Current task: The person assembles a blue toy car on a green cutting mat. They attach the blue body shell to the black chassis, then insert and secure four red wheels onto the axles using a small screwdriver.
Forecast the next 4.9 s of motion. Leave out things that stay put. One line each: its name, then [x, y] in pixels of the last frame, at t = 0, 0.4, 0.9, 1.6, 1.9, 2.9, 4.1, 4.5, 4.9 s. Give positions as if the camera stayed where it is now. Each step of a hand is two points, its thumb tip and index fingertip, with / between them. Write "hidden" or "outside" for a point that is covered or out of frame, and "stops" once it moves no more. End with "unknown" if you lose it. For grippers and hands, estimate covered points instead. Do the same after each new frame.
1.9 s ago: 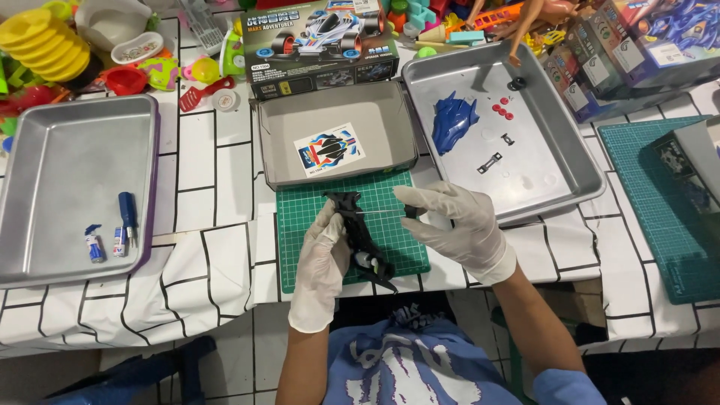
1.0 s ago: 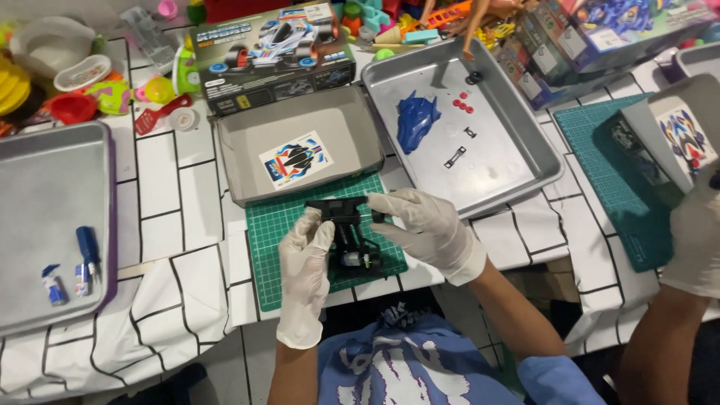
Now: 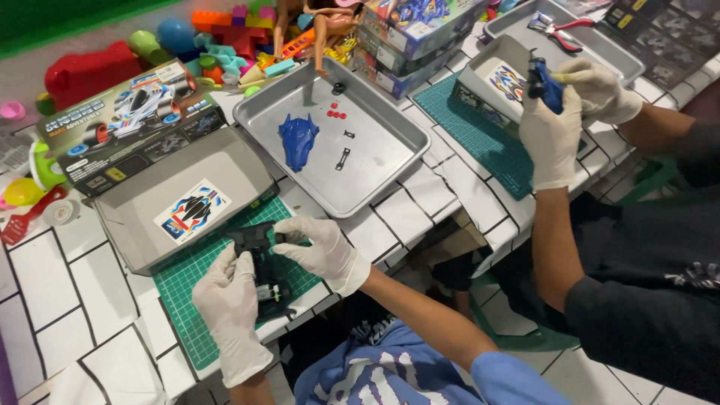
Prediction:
black toy car chassis: [262, 268] [259, 275] [263, 278] [235, 265] [239, 261] [252, 278] [257, 272] [260, 271] [263, 271]
black wheel with metal axle: [280, 237] [276, 240] [273, 243] [258, 250] [259, 262] [273, 288] hidden hidden hidden
black wheel: [339, 88] [339, 88] [339, 88] [339, 88] [339, 88] [334, 84] [265, 244] stops
left hand: [245, 255]/[233, 246] [238, 261]/[226, 252] [240, 260]/[229, 253] [245, 260]/[225, 249] [267, 269]/[227, 249] [282, 294]/[243, 256] [277, 287]/[257, 248] [278, 288]/[258, 249] [281, 291]/[262, 252]
right hand: [275, 252]/[278, 234] [279, 248]/[272, 233] [274, 250]/[270, 237] [273, 255]/[258, 248] [283, 272]/[265, 263] [344, 90]/[328, 80] [262, 240]/[251, 232] stops

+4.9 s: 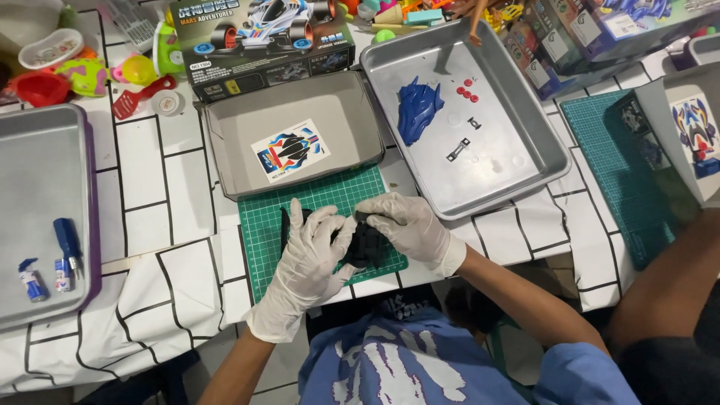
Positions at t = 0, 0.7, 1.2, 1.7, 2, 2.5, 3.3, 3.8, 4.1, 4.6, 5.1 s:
black toy car chassis: [347, 241] [340, 236] [334, 237] [337, 241] [331, 241] [333, 234] [341, 226] [341, 232] [336, 235] stops
black wheel with metal axle: hidden hidden [363, 255] [362, 253] [362, 252] [366, 243] [373, 226] [374, 238] hidden hidden hidden
black wheel: [361, 216] [359, 213] [354, 215] [352, 215] [351, 215] [350, 207] [349, 195] [354, 203] hidden hidden hidden
long black plastic bracket: [458, 150] [458, 150] [458, 150] [458, 150] [458, 150] [470, 146] [467, 153] [433, 174] [353, 214] [348, 221] [347, 228]
left hand: [356, 266]/[354, 223] [362, 273]/[333, 201] [323, 270]/[304, 201] [327, 277]/[308, 210] [313, 288]/[284, 211] [314, 283]/[288, 212] [320, 275]/[290, 219] stops
right hand: [365, 214]/[360, 205] [360, 218]/[355, 197] [357, 266]/[342, 196] [363, 274]/[339, 194] [424, 184]/[417, 156] [461, 159]/[459, 148] [469, 170]/[456, 146] [424, 195]/[426, 160] [356, 238]/[344, 207] [356, 233]/[335, 210] [353, 243]/[344, 216]

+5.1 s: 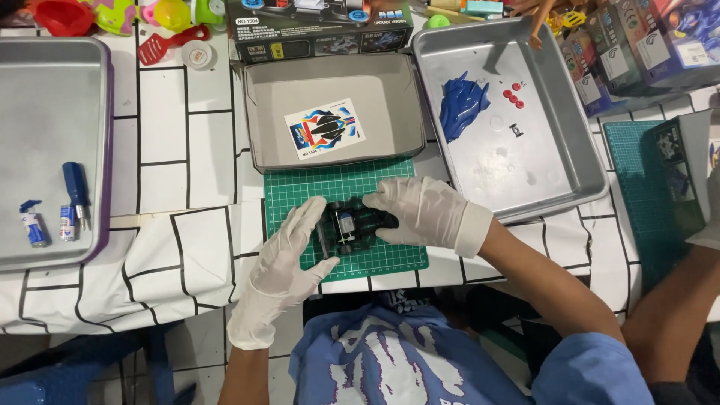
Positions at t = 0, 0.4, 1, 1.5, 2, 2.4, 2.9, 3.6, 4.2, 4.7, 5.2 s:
black toy car chassis: [362, 222] [361, 226] [374, 221] [377, 223] [368, 219] [337, 221] [390, 215] [370, 227] [366, 231] stops
blue car body shell: [462, 105] [462, 105] [462, 105] [462, 105] [460, 134] [477, 129] [488, 134] [505, 137] [379, 227] [368, 226] [363, 227]
black wheel with metal axle: hidden hidden [408, 232] [410, 232] [406, 226] [367, 204] [390, 180] [341, 202] [336, 207] stops
black wheel: hidden hidden [396, 193] [396, 192] [387, 188] [330, 185] [356, 204] [346, 229] [338, 251] stops
left hand: [336, 263]/[322, 202] [338, 272]/[319, 203] [340, 272]/[321, 206] [346, 273]/[325, 205] [341, 273]/[318, 206] [359, 276]/[296, 229] [417, 301]/[411, 266] [353, 254]/[349, 219] [343, 284]/[323, 188] [331, 275]/[316, 187] [333, 270]/[318, 189]
right hand: [378, 233]/[372, 204] [379, 228]/[370, 194] [510, 132]/[508, 117] [509, 116]/[505, 100] [470, 141]/[472, 103] [484, 140]/[494, 109] [526, 151]/[531, 119] [511, 167]/[520, 115] [405, 251]/[386, 215] [393, 250]/[379, 217] [385, 254]/[367, 217]

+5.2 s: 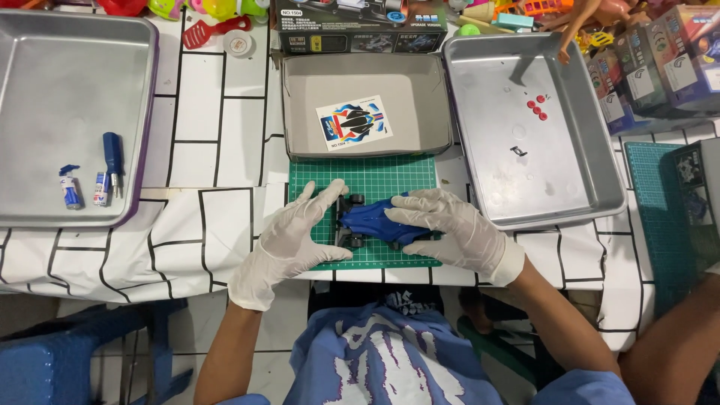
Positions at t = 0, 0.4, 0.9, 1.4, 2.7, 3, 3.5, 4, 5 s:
black toy car chassis: [382, 223] [382, 224] [391, 219] [407, 213] [394, 189] [391, 191] [392, 195] [406, 206] [395, 215]
blue car body shell: [382, 222] [390, 222] [398, 216] [407, 211] [394, 182] [392, 185] [394, 189] [400, 222] [398, 226]
black wheel: [356, 242] [356, 243] [365, 240] [383, 235] hidden hidden hidden hidden hidden
left hand: [350, 261]/[343, 181] [350, 255]/[364, 210] [361, 250]/[372, 211] [379, 263]/[361, 193] [414, 176]/[386, 168] [391, 173]/[369, 172] [392, 203]/[395, 184] [424, 245]/[422, 209] [400, 237]/[389, 207]
right hand: [402, 250]/[388, 212] [414, 245]/[407, 208] [417, 219]/[441, 202] [414, 224]/[442, 190] [398, 182]/[415, 134] [396, 186]/[411, 141] [398, 194]/[409, 148] [431, 220]/[468, 151] [528, 157]/[535, 144]

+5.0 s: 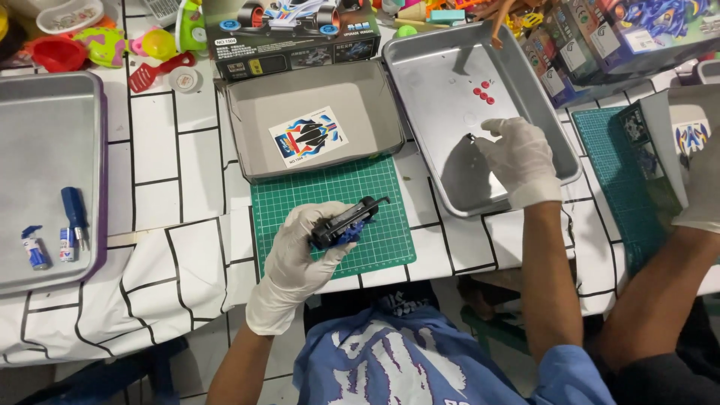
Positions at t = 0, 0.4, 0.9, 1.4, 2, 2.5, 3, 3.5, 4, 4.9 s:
black toy car chassis: [347, 220] [357, 222] [369, 224] [372, 233] [385, 276] [335, 216] [337, 237] [340, 229] [336, 225] [337, 223]
blue car body shell: [352, 231] [363, 233] [376, 240] [378, 244] [353, 226] [337, 214] [341, 230] [346, 223] [343, 220] [343, 219]
small black plastic clip: [471, 138] [472, 134] [395, 221] hidden hidden hidden hidden hidden hidden hidden
small red wheel: [491, 100] [491, 100] [491, 100] [491, 100] [491, 100] [493, 100] [495, 100] [497, 100] [399, 224] [385, 217]
left hand: [355, 241]/[340, 214] [358, 249]/[353, 214] [368, 238]/[362, 219] [384, 254]/[368, 238] [361, 271]/[371, 245] [349, 233]/[328, 205] [358, 248]/[340, 214] [351, 259]/[331, 174] [339, 253]/[330, 177] [341, 249]/[329, 179]
right hand: [478, 143]/[482, 129] [474, 138]/[470, 129] [385, 228]/[387, 222] [419, 224]/[413, 201] [393, 289]/[391, 249] [465, 126]/[463, 111] [499, 103]/[493, 100] [498, 103]/[497, 101] [400, 225]/[392, 201] [382, 227]/[384, 205]

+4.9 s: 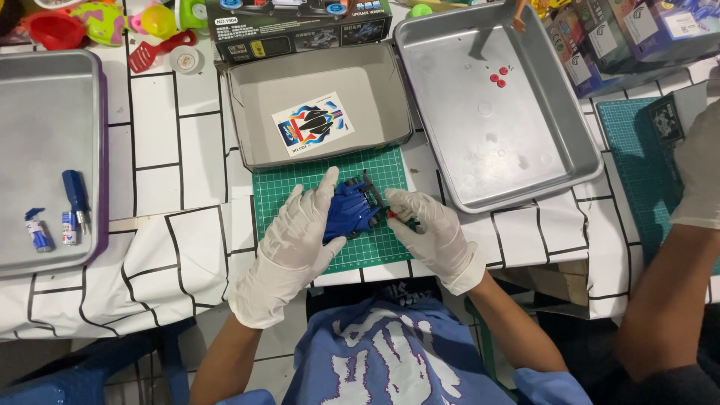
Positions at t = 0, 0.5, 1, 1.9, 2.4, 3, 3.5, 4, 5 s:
black toy car chassis: [341, 216] [347, 216] [340, 228] [339, 226] [339, 227] [334, 221] [357, 228] [349, 218] [350, 218]
blue car body shell: [347, 211] [356, 213] [349, 229] [347, 226] [347, 227] [344, 222] [358, 226] [349, 214] [352, 217]
small red wheel: [390, 214] [396, 217] [383, 261] [374, 254] [373, 255] [380, 257] [363, 292] hidden hidden
small red wheel: [501, 83] [501, 83] [505, 78] [380, 201] [380, 201] [386, 201] [410, 260] [402, 254] [335, 278]
small red wheel: [494, 78] [494, 78] [494, 78] [494, 78] [494, 78] [494, 78] hidden hidden [398, 204]
left hand: [344, 242]/[333, 171] [358, 242]/[352, 181] [341, 258]/[359, 200] [345, 260]/[353, 202] [342, 260]/[353, 201] [341, 249]/[354, 201] [333, 254]/[378, 238] [400, 257]/[356, 201] [340, 262]/[357, 228]
right hand: [387, 222]/[389, 198] [498, 120]/[501, 101] [510, 82]/[510, 65] [386, 209]/[379, 168] [380, 211]/[382, 170] [518, 90]/[520, 64] [513, 71]/[501, 58] [499, 90]/[485, 71] [397, 208]/[400, 166]

